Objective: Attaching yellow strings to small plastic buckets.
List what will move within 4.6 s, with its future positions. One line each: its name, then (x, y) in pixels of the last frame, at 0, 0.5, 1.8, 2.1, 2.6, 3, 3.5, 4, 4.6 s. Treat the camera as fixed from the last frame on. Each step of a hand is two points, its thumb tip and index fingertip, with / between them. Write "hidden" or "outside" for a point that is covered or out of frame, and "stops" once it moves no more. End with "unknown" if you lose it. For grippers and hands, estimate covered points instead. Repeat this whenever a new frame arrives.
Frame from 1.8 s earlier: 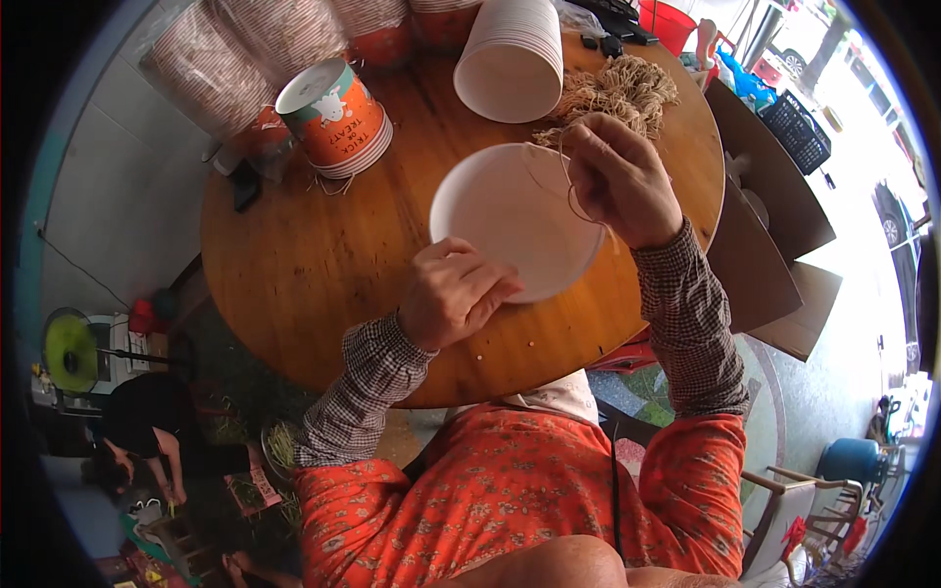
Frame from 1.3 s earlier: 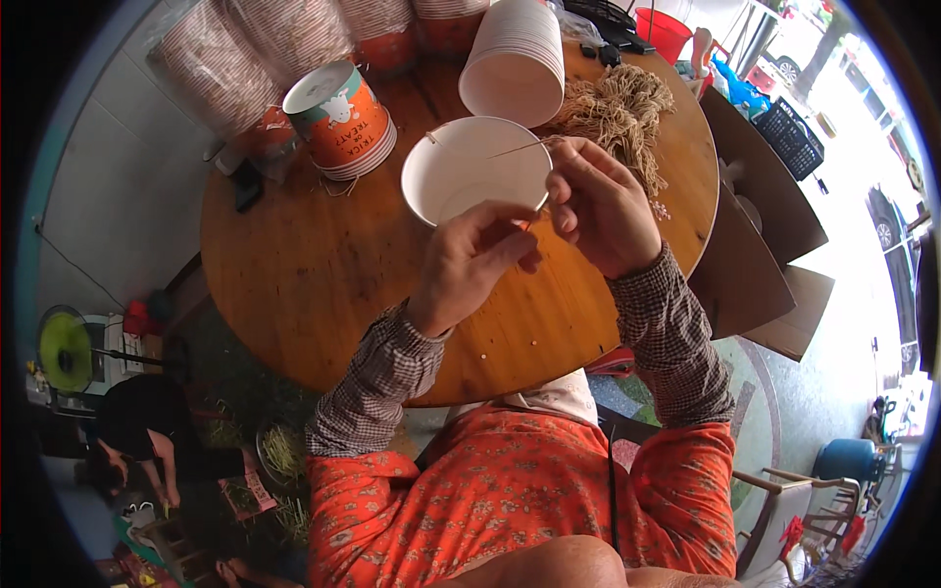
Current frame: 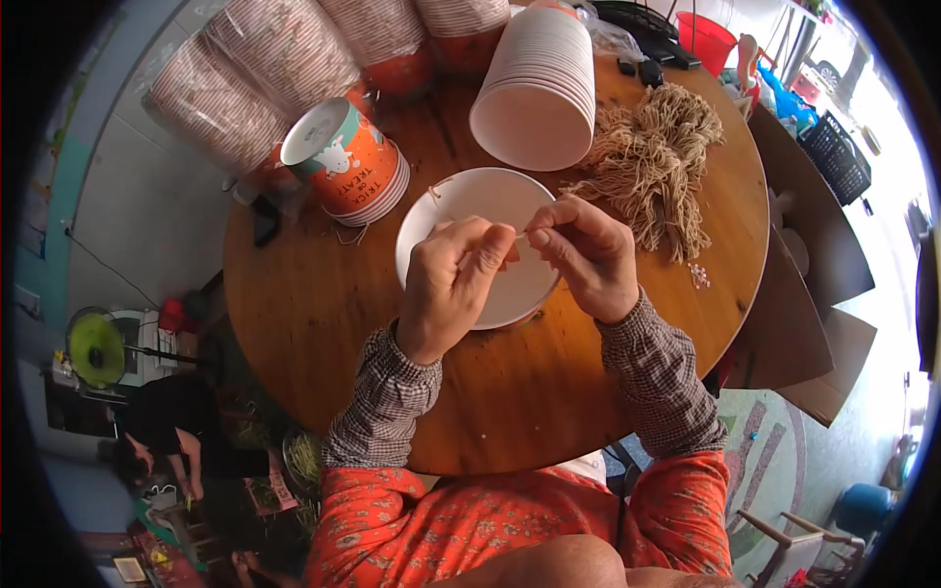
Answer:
orange bucket with white interior: (479, 245) (492, 245) (472, 214) (472, 213) (474, 213) (455, 219) (446, 220) stops
yellow string: (518, 235) (520, 236) (490, 229) (490, 229) (495, 237) (496, 241) (437, 236) (495, 222) (487, 250)
left hand: (508, 233)/(500, 256) (514, 241)/(505, 239) (451, 242)/(457, 209) (460, 251)/(467, 204) (479, 253)/(485, 213) (481, 251)/(492, 211) (479, 255)/(494, 227) (473, 243)/(479, 225) (477, 248)/(478, 233)
right hand: (532, 238)/(534, 235) (534, 245)/(539, 229) (485, 311)/(480, 303) (488, 304)/(485, 293) (486, 311)/(482, 303) (485, 314)/(484, 301) (489, 312)/(483, 300) (498, 282)/(497, 271) (495, 258)/(498, 253)

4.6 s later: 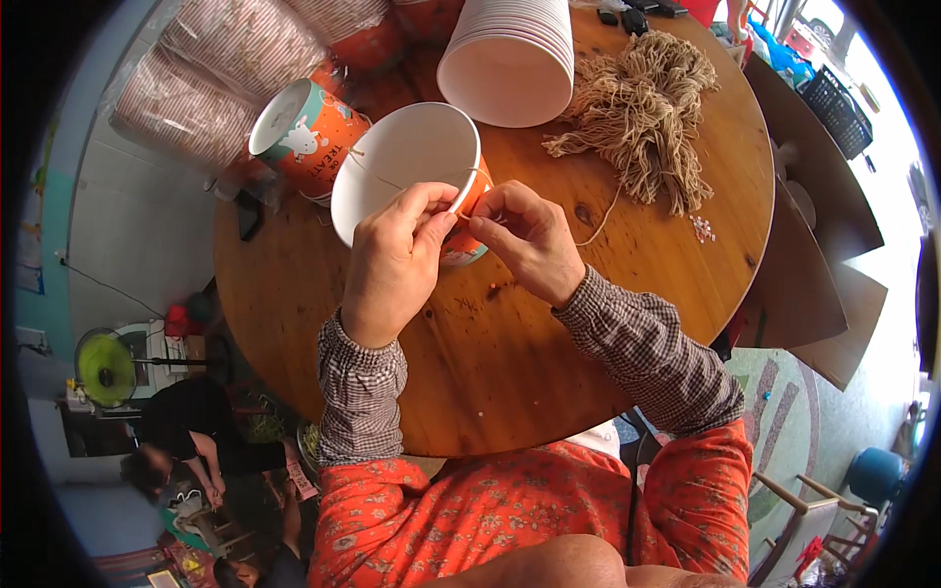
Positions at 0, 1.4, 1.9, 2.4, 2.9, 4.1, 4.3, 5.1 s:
orange bucket with white interior: (416, 181) (418, 182) (400, 203) (416, 207) (423, 207) (442, 219) stops
yellow string: (465, 215) (422, 188) (474, 175) (496, 207) (500, 211) (513, 211) (513, 216) (516, 219)
left hand: (453, 213)/(452, 197) (446, 219)/(463, 205) (433, 213)/(437, 209) (471, 211)/(484, 196) (499, 240)/(500, 229) (479, 231)/(480, 229) (491, 262)/(496, 258) (499, 263)/(500, 249)
right hand: (475, 223)/(479, 216) (467, 233)/(477, 223) (478, 230)/(478, 210) (515, 199)/(508, 182) (516, 216)/(511, 204) (532, 179)/(531, 174) stops

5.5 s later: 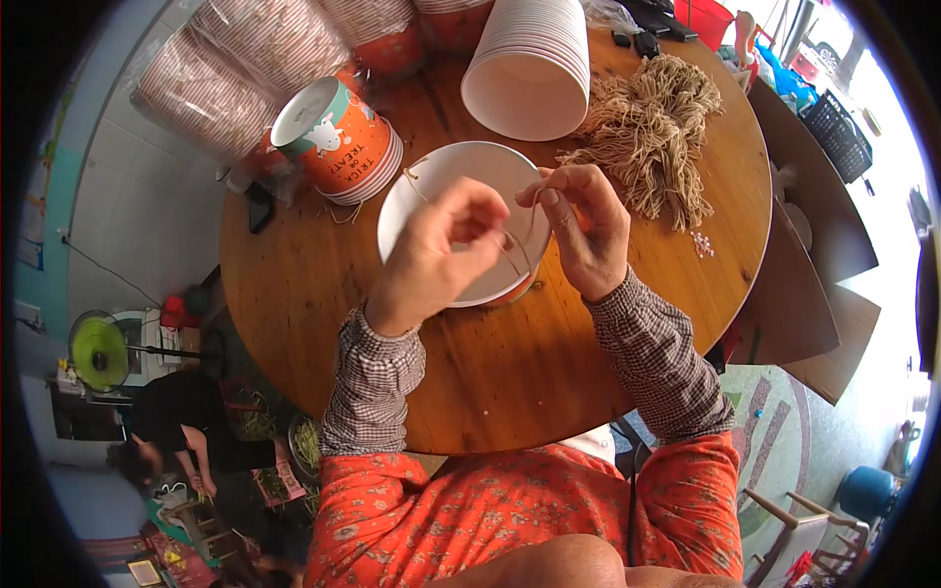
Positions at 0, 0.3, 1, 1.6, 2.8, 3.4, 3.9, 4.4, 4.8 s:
orange bucket with white interior: (465, 223) (464, 226) (488, 229) (478, 229) (429, 257) (420, 249) (413, 262) stops
yellow string: (522, 243) (509, 229) (484, 236) (501, 230) (448, 249) (438, 262) (433, 262) (431, 259) (424, 258)
left hand: (501, 234)/(499, 214) (483, 224)/(489, 197) (447, 199)/(465, 220) (504, 240)/(508, 239) (440, 254)/(442, 256) (422, 272)/(420, 260) (420, 250)/(437, 258) (428, 278)/(430, 274) (414, 310)/(407, 305)
right hand: (544, 193)/(545, 188) (543, 200)/(545, 194) (519, 252)/(517, 242) (525, 240)/(511, 218) (465, 275)/(464, 265) (457, 267)/(454, 258) (452, 270)/(448, 249) (460, 260)/(458, 251) (439, 248)/(439, 240)

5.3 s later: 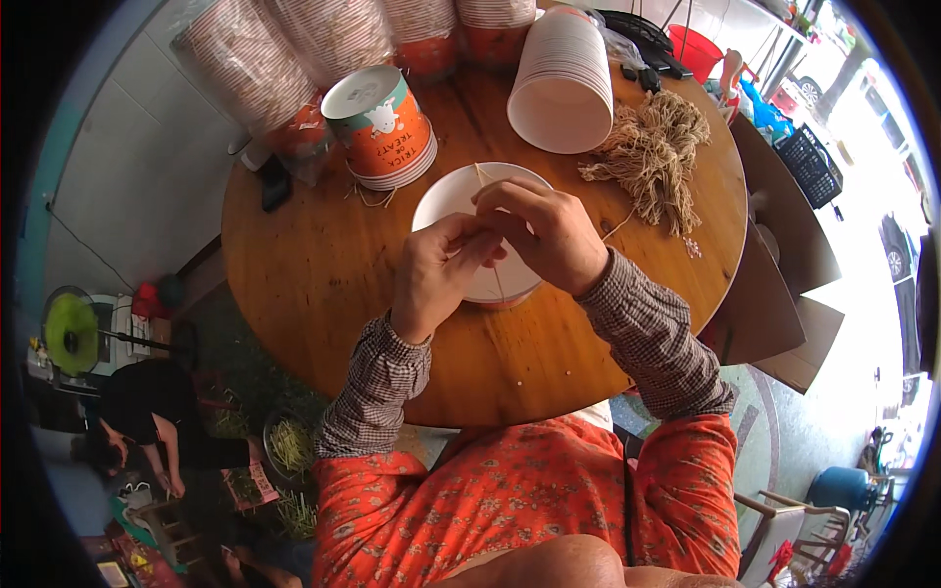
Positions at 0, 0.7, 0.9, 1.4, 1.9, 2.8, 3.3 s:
orange bucket with white interior: (485, 235) (568, 260) (570, 260) (542, 236) (477, 201) (360, 113) (370, 107)
yellow string: (490, 235) (573, 243) (579, 244) (595, 179) (497, 272) (356, 168) hidden
left hand: (498, 236)/(493, 232) (512, 310)/(509, 309) (523, 316)/(523, 314) (516, 303)/(515, 292) (487, 267)/(488, 252) (343, 167)/(340, 169) (386, 169)/(372, 143)
right hand: (490, 225)/(492, 211) (628, 183)/(629, 181) (627, 179)/(625, 180) (623, 195)/(620, 200) (577, 284)/(572, 243) (600, 261)/(597, 245) (607, 233)/(608, 222)

